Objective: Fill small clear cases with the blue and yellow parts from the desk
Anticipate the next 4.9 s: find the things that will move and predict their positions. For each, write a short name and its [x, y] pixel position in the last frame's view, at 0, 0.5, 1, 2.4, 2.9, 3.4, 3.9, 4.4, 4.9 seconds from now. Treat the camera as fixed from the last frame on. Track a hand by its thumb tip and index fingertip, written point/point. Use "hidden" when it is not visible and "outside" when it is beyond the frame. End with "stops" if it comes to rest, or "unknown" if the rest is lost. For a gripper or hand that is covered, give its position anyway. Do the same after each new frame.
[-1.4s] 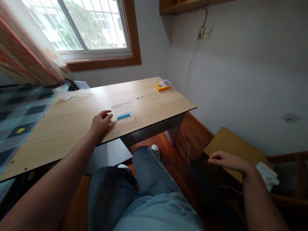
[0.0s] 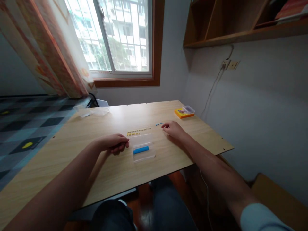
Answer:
small blue part: [156, 126] [156, 126] [156, 127] [147, 154] [148, 155] [148, 148] [146, 146] stops
left hand: [130, 143]/[126, 147] [130, 142]/[125, 148] [130, 143]/[125, 148] [133, 152]/[132, 152] [133, 153]/[129, 154] [132, 155]/[129, 156] stops
right hand: [164, 129]/[161, 128] [157, 126]/[155, 126] [157, 127]/[155, 128] [151, 154]/[149, 158] [155, 154]/[151, 160] [153, 149]/[156, 153] [149, 147]/[152, 152] [149, 147]/[154, 152] [149, 147]/[154, 152]

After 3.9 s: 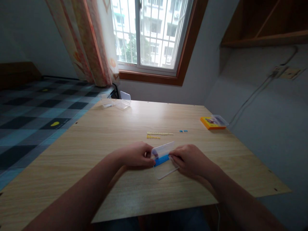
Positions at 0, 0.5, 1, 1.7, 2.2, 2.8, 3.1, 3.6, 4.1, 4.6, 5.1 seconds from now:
small blue part: [180, 132] [180, 132] [180, 132] [180, 132] [179, 133] [181, 136] [180, 151] [169, 165] [170, 167] [169, 156] [169, 156]
right hand: [172, 158]/[174, 163] [172, 158]/[177, 165] [172, 158]/[177, 165] [186, 132]/[182, 128] [180, 135]/[178, 133] [182, 136]/[180, 136] [180, 151]/[178, 153] [174, 165]/[169, 169] [180, 166]/[170, 170] [175, 159]/[171, 162] [175, 158]/[170, 160]

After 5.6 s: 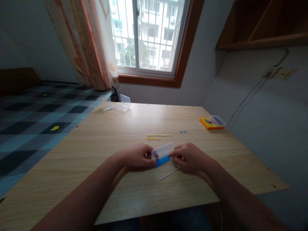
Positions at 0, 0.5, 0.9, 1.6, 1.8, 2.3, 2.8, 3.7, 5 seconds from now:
small blue part: [181, 132] [181, 132] [181, 132] [180, 136] [182, 137] [179, 157] [169, 165] [171, 158] [170, 156]
right hand: [174, 159]/[170, 161] [186, 137]/[181, 138] [184, 135]/[180, 131] [182, 137]/[180, 136] [183, 138]/[181, 139] [180, 156]/[179, 159] [174, 166]/[170, 170] [177, 160]/[176, 165] [174, 158]/[172, 162]

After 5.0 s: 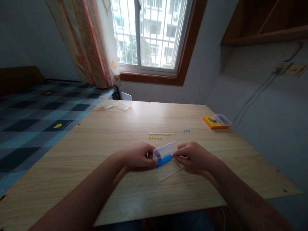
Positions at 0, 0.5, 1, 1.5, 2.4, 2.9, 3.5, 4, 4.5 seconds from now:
small blue part: [184, 132] [184, 132] [183, 131] [185, 136] [171, 161] [171, 164] [173, 158] [172, 156] [172, 156]
right hand: [176, 158]/[175, 162] [191, 129]/[187, 130] [185, 134]/[183, 131] [187, 137]/[184, 137] [173, 162]/[170, 163] [174, 162]/[172, 164] [177, 160]/[175, 164] stops

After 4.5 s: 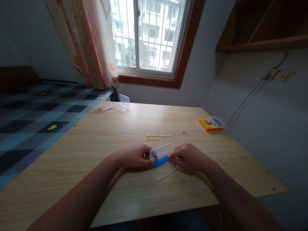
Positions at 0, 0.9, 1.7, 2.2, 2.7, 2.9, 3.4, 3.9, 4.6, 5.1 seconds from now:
small blue part: [183, 133] [183, 132] [182, 135] [170, 164] [170, 161] [169, 165] [169, 159] [168, 157] [168, 156] hidden
right hand: [172, 160]/[170, 164] [185, 133]/[182, 131] [183, 135]/[182, 136] [174, 164]/[170, 167] [172, 162]/[169, 165] [174, 164]/[170, 168] [173, 161]/[172, 165] [172, 159]/[171, 163] [172, 161]/[173, 166] [176, 154]/[176, 159]

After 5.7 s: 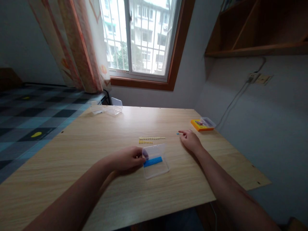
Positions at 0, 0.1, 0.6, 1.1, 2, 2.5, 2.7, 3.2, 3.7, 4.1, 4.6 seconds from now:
small blue part: [178, 134] [178, 134] [178, 134] [178, 134] [178, 136] [162, 169] [162, 169] [164, 173] [164, 168] [164, 167] [164, 165]
right hand: [182, 135]/[179, 132] [181, 135]/[178, 131] [180, 134]/[179, 133] [179, 134]/[179, 134] [179, 137]/[178, 138] [164, 168]/[162, 170] [166, 167]/[163, 170] [171, 172]/[167, 177] [169, 167]/[166, 171] [169, 162]/[166, 166] [168, 165]/[166, 169]

